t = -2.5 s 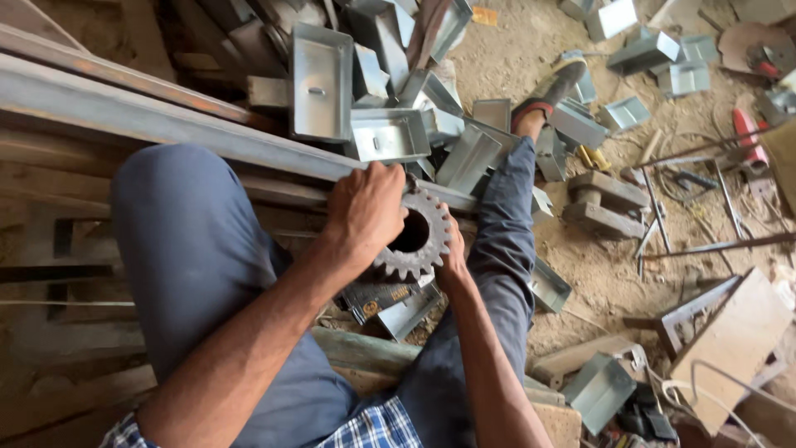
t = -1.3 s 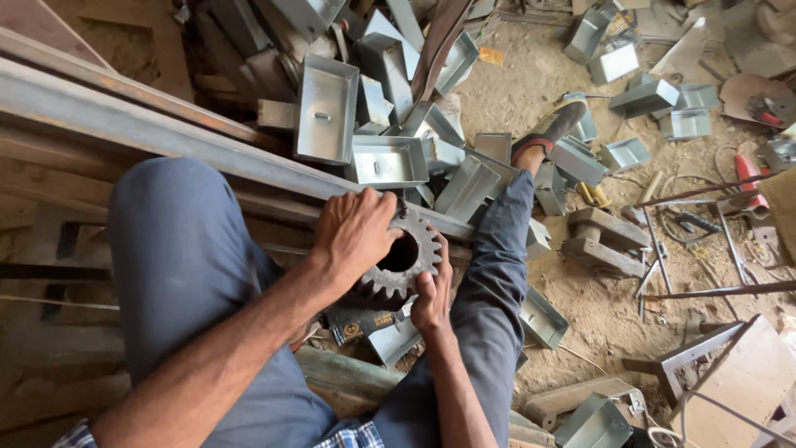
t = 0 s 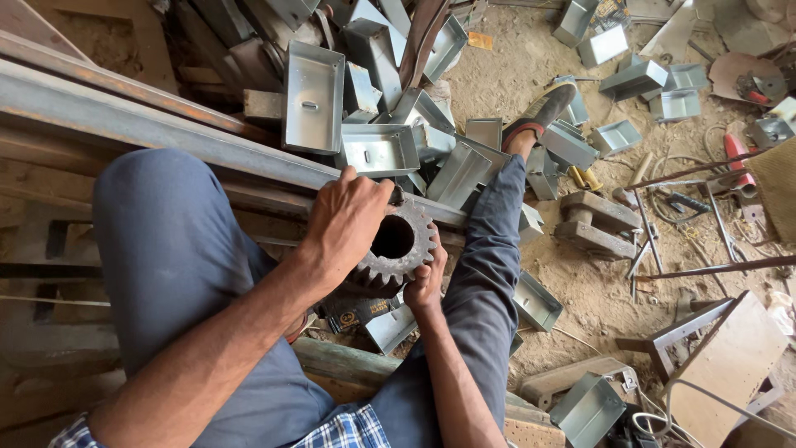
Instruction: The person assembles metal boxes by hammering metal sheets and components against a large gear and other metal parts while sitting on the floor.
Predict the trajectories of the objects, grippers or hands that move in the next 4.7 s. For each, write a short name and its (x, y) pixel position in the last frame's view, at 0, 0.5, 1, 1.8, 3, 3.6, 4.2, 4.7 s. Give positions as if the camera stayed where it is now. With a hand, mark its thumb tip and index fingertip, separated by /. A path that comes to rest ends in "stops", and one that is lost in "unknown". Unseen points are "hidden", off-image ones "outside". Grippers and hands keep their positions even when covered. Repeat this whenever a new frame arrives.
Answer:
open rectangular sheet-metal box: (568, 144) (568, 144) (568, 144) (568, 144) (568, 144) (521, 156) (504, 124) (303, 94)
small steel chisel: (394, 194) (394, 199) (397, 200) (395, 200) hidden hidden (387, 177) (363, 204)
left hand: (377, 197)/(371, 195) (393, 216)/(377, 203) (389, 215)/(382, 197) (395, 218)/(382, 191) (294, 289)/(308, 260) (233, 303)/(239, 263) (377, 126)/(406, 116) (225, 81)/(334, 83)
right hand: (426, 269)/(433, 229) (426, 270)/(426, 220) (423, 270)/(433, 223) (422, 268)/(423, 216) (555, 166)/(573, 163) (502, 201)/(509, 196) (462, 206)/(484, 205) (384, 220)/(394, 175)

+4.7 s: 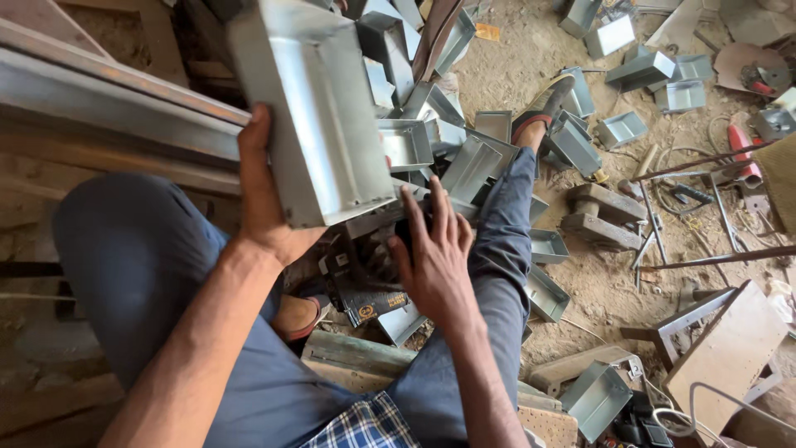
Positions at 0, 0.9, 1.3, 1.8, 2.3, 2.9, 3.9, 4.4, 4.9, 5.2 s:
open rectangular sheet-metal box: (317, 112) (311, 157) (308, 147) (328, 148) (330, 146) (364, 193) (356, 189) (411, 210) (407, 196) (407, 196)
small steel chisel: (378, 218) (452, 312) (354, 396) outside hidden hidden hidden hidden hidden hidden
hammer with dark handle: hidden outside outside outside outside hidden (521, 447) (521, 400) (522, 275) (567, 180)
left hand: (246, 108)/(350, 101) (238, 132)/(321, 110) (250, 134)/(330, 116) (288, 144)/(355, 136) (294, 152)/(353, 140) (343, 174)/(363, 170) (352, 184)/(384, 182) (425, 294)/(381, 159) (415, 270)/(385, 156) (416, 273)/(386, 156)
right hand: (399, 233)/(408, 187) (461, 327)/(466, 313) (372, 403)/(366, 384) outside outside (475, 390)/(476, 374) (553, 437)/(565, 426) unknown

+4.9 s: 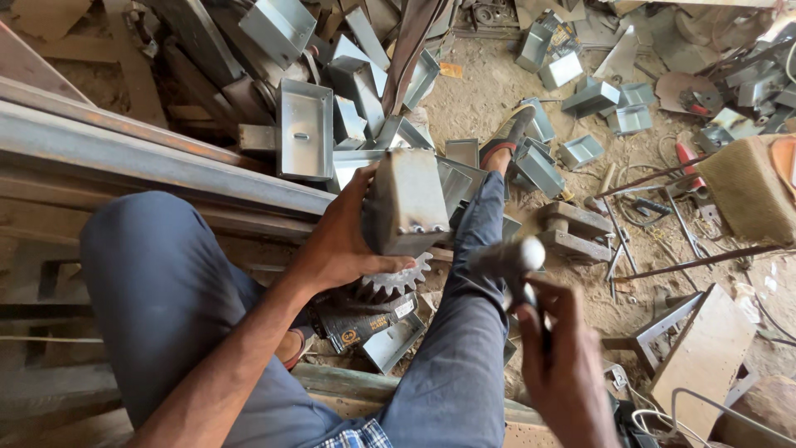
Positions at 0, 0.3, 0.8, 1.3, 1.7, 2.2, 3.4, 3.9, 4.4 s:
open rectangular sheet-metal box: (405, 202) (406, 201) (405, 202) (404, 203) (407, 217) (382, 246) (369, 236) (364, 229) (362, 230)
hammer with dark handle: (512, 264) (545, 166) (519, 162) (479, 140) (508, 246) (501, 291) (455, 266) (445, 274) (445, 275)
left hand: (414, 270)/(385, 165) (415, 272)/(386, 166) (412, 271)/(383, 166) (413, 272)/(387, 166) (409, 273)/(389, 170) (407, 253)/(378, 221) (389, 237)/(394, 205) (380, 215)/(380, 201) (383, 216)/(384, 194)
right hand: (527, 306)/(538, 284) (552, 231)/(565, 208) (543, 225)/(554, 202) (511, 178)/(528, 153) (516, 283)/(526, 259) (501, 333)/(511, 306) (457, 299)/(469, 284) (446, 305)/(459, 287) (447, 309)/(458, 288)

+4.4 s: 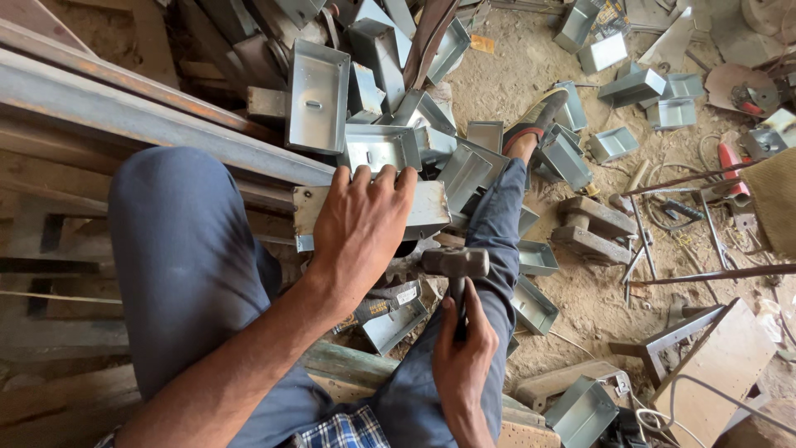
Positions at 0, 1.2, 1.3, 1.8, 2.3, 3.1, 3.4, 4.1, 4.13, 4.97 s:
hammer with dark handle: (455, 266) (442, 259) (443, 259) (442, 257) (442, 258) (442, 257) (442, 257) (447, 261) (446, 262) (484, 221)
left hand: (394, 197)/(397, 173) (394, 198)/(397, 174) (394, 198)/(397, 174) (395, 200)/(398, 171) (396, 199)/(399, 171) (396, 200)/(400, 170) (396, 200)/(401, 168) (438, 219)/(426, 172) (436, 206)/(422, 173) (421, 177)/(383, 205)
right hand: (453, 300)/(467, 279) (445, 293)/(459, 276) (445, 292)/(459, 275) (444, 291)/(459, 274) (444, 292)/(459, 275) (443, 292)/(458, 275) (443, 292)/(458, 275) (452, 295)/(452, 282) (453, 296)/(451, 283) (496, 270)/(503, 241)

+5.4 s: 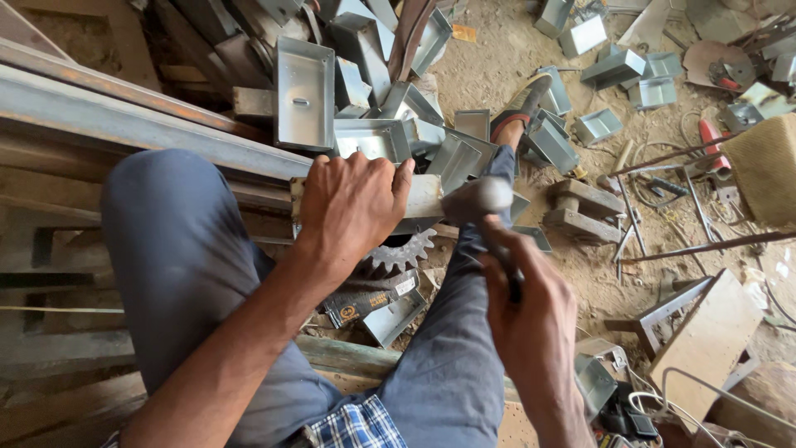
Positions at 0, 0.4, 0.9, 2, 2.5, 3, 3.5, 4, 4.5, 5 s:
open rectangular sheet-metal box: (366, 203) (367, 202) (366, 202) (371, 207) (372, 207) (369, 207) (371, 200) (392, 210) stops
hammer with dark handle: (479, 204) (478, 195) (466, 196) (512, 159) (497, 169) (497, 188) (486, 246) (503, 227) (509, 164) (492, 178)
left hand: (410, 163)/(373, 191) (410, 162)/(375, 191) (417, 159)/(382, 189) (404, 155)/(373, 185) (399, 157)/(372, 189) (398, 160)/(370, 183) (411, 154)/(380, 167) (403, 180)/(398, 159) stops
right hand: (498, 250)/(506, 219) (497, 243)/(501, 212) (473, 255)/(479, 211) (513, 231)/(518, 188) (511, 220)/(510, 186) (512, 249)/(515, 207) (493, 297)/(505, 259) (512, 281)/(523, 244) (515, 227)/(524, 187) (496, 235)/(506, 196)

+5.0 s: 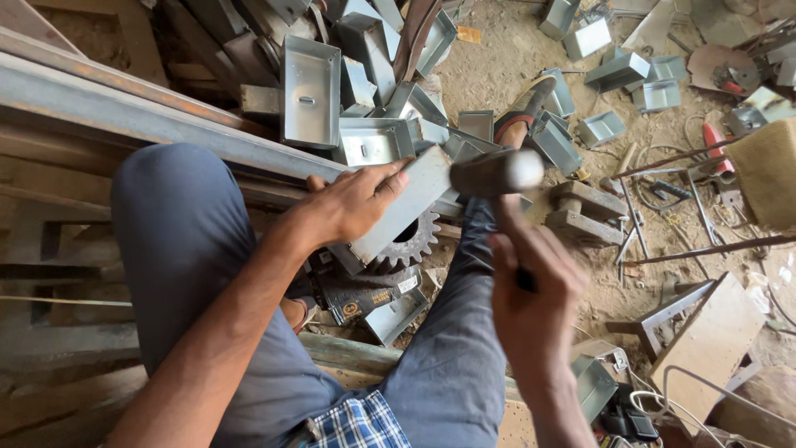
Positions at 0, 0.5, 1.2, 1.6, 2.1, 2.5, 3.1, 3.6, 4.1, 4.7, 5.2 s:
hammer with dark handle: (498, 177) (509, 173) (501, 188) (437, 211) (466, 217) (587, 198) (488, 229) (466, 204) (529, 170) (421, 244) (426, 249)
left hand: (406, 175)/(403, 159) (402, 168)/(400, 155) (399, 167)/(393, 153) (402, 167)/(400, 155) (399, 166)/(398, 161) (399, 164)/(402, 157) (407, 169)/(405, 166) (407, 170)/(409, 166) (408, 170)/(406, 167) (417, 185)/(404, 152) (417, 189)/(401, 154)
right hand: (501, 233)/(511, 194) (506, 241)/(512, 202) (496, 251)/(499, 216) (476, 268)/(476, 222) (469, 279)/(471, 237) (557, 264)/(584, 230) (489, 285)/(492, 264) (494, 254)/(494, 228) (523, 232)/(531, 200) (422, 281)/(425, 252) (421, 280)/(426, 257)

